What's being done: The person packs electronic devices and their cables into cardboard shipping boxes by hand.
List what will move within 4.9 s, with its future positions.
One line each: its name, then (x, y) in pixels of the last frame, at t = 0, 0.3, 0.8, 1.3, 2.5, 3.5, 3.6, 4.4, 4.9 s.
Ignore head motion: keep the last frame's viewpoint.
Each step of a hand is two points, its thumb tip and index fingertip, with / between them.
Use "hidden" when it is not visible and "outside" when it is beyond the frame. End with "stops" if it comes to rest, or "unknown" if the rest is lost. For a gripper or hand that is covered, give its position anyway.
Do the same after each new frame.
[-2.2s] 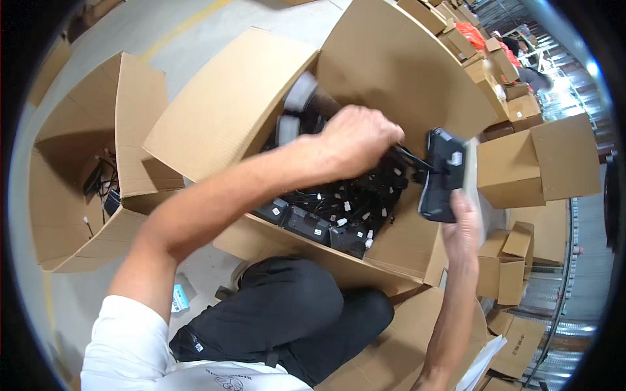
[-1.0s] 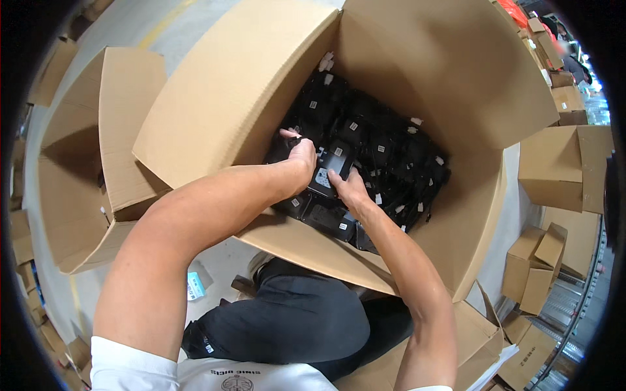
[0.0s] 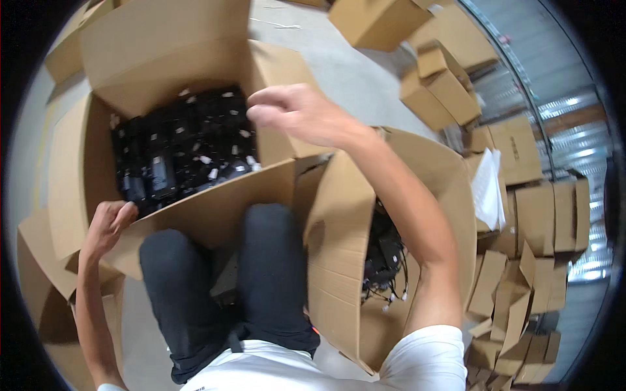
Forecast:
black display unit with cables: hidden hidden hidden (342, 216) (424, 221) (359, 233) (356, 233) (390, 224) (383, 213)
left hand: (131, 202)/(125, 220) (131, 198)/(128, 215) (124, 198)/(127, 215) (125, 198)/(128, 215) (156, 183)/(160, 188) (332, 180)/(369, 202) (337, 192)/(370, 210) (350, 198)/(368, 206) (348, 202)/(352, 182)
right hand: (259, 109)/(259, 107) (404, 201)/(399, 204) (343, 236)/(349, 232) (329, 224)/(339, 209) (434, 239)/(426, 233) (417, 216)/(416, 203) (409, 218)/(410, 205) (391, 251)/(420, 228) (458, 209)/(419, 195)

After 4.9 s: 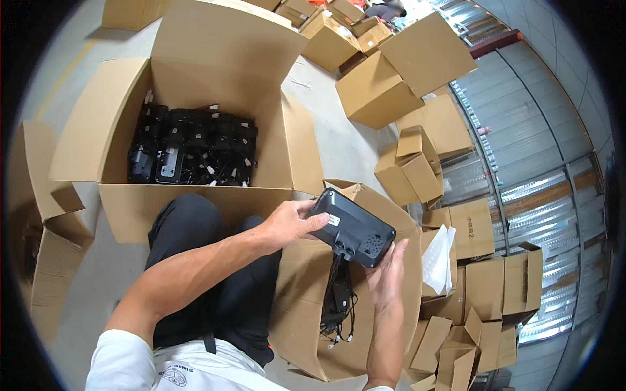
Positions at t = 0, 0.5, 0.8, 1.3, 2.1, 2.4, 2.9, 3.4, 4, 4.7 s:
black display unit with cables: (352, 228) (354, 222) (374, 125) (235, 142) (198, 161) (198, 166) (198, 167) (193, 166) stops
left hand: (330, 217)/(331, 210) (336, 220)/(341, 193) (334, 210)/(333, 144) (192, 138)/(191, 138) (181, 150)/(180, 146) (168, 184)/(170, 176) (169, 178)/(165, 167) (154, 202)/(154, 194) (146, 191)/(140, 190) (145, 200)/(150, 189)
right hand: (403, 237)/(376, 228) (380, 241)/(386, 222) (408, 173)/(409, 145) (242, 137)/(244, 151) (201, 169)/(204, 177) (201, 172)/(205, 181) (200, 167)/(210, 170) (359, 179)/(352, 173) (294, 271)/(304, 267) (298, 258)/(307, 253)

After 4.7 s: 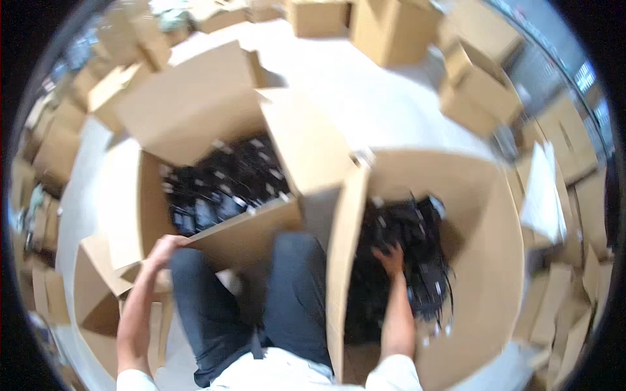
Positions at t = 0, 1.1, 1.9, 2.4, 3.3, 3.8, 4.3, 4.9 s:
black display unit with cables: (387, 241) (435, 211) (267, 304) (250, 235) (216, 235) (217, 256) (199, 245) (212, 120)
left hand: (197, 253)/(200, 243) (200, 240)/(203, 226) (222, 310)/(222, 285) (195, 243)/(216, 231) (182, 260)/(203, 237) (177, 289)/(200, 250) (140, 250)/(165, 227) (186, 172)/(190, 168)
right hand: (381, 255)/(395, 246) (436, 244)/(456, 230) (258, 270)/(265, 260) (257, 223)/(270, 206) (211, 303)/(203, 268) (203, 242)/(222, 210) (154, 265)/(178, 216) (187, 132)/(212, 115)

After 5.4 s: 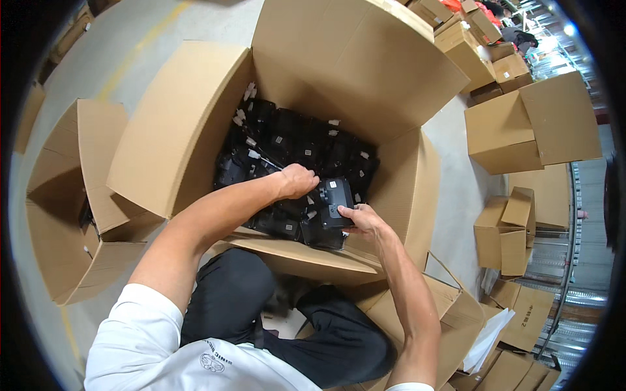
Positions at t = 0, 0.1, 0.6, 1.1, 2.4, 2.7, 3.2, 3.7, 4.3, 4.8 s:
black display unit with cables: hidden hidden hidden hidden hidden hidden hidden hidden (426, 370) (504, 301)
left hand: (305, 187)/(308, 183) (304, 188)/(306, 184) (294, 203)/(307, 184) (315, 212)/(319, 191) (221, 181)/(219, 173) (215, 162)/(212, 158) (218, 161)/(214, 157) (236, 183)/(231, 178) (249, 170)/(250, 169) (424, 340)/(451, 340)
right hand: (339, 206)/(341, 211) (338, 203)/(338, 208) (328, 200)/(336, 204) (327, 205)/(342, 213) (460, 321)/(457, 314) (359, 336)/(361, 337) (330, 344)/(343, 336) (334, 345)/(338, 337) (433, 376)/(435, 369) (507, 317)/(500, 296)

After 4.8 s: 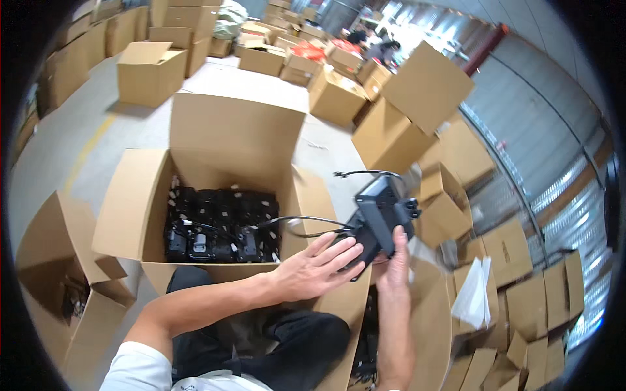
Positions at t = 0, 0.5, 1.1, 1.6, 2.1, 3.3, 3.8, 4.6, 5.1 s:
black display unit with cables: (379, 217) (293, 190) (278, 199) (272, 201) (289, 214) (277, 216) (274, 209) (273, 239) (267, 241)
left hand: (333, 275)/(352, 262) (255, 198)/(253, 192) (244, 197)/(261, 190) (266, 205)/(261, 196) (260, 201)/(273, 204) (271, 202)/(271, 187) (237, 218)/(235, 211) (252, 254)/(252, 245) (248, 261)/(250, 245)
right hand: (403, 228)/(390, 223) (324, 201)/(341, 190) (293, 217)/(284, 219) (289, 231)/(290, 239) (292, 230)/(304, 212) (296, 230)/(303, 214) (281, 210)/(287, 213) (274, 245)/(286, 242) (280, 258)/(275, 232)

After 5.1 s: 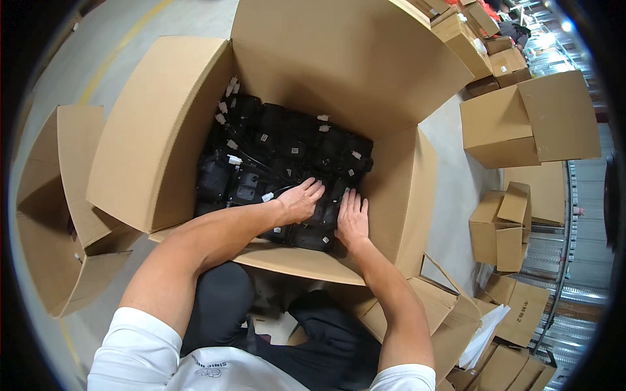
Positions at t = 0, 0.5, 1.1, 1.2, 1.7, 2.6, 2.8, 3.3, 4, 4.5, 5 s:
black display unit with cables: (338, 198) (344, 211) stops
black display unit with cables: hidden hidden hidden hidden hidden hidden hidden hidden (428, 369) (436, 388) (371, 328)
left hand: (306, 218)/(317, 198) (303, 216)/(313, 201) (200, 172)/(200, 163) (203, 167)/(203, 160) (193, 160)/(191, 156) (182, 155)/(180, 150) (203, 168)/(201, 162) (214, 187)/(209, 180) (287, 235)/(290, 220) (399, 381)/(427, 387) (380, 343)/(387, 324)
right hand: (345, 224)/(354, 193) (358, 209)/(360, 200) (407, 334)/(405, 336) (378, 342)/(376, 346) (368, 351)/(372, 359) (335, 340)/(340, 331) (319, 333)/(328, 325) (327, 327)/(333, 320) (434, 380)/(432, 371) (449, 379)/(446, 361) (457, 341)/(449, 329)

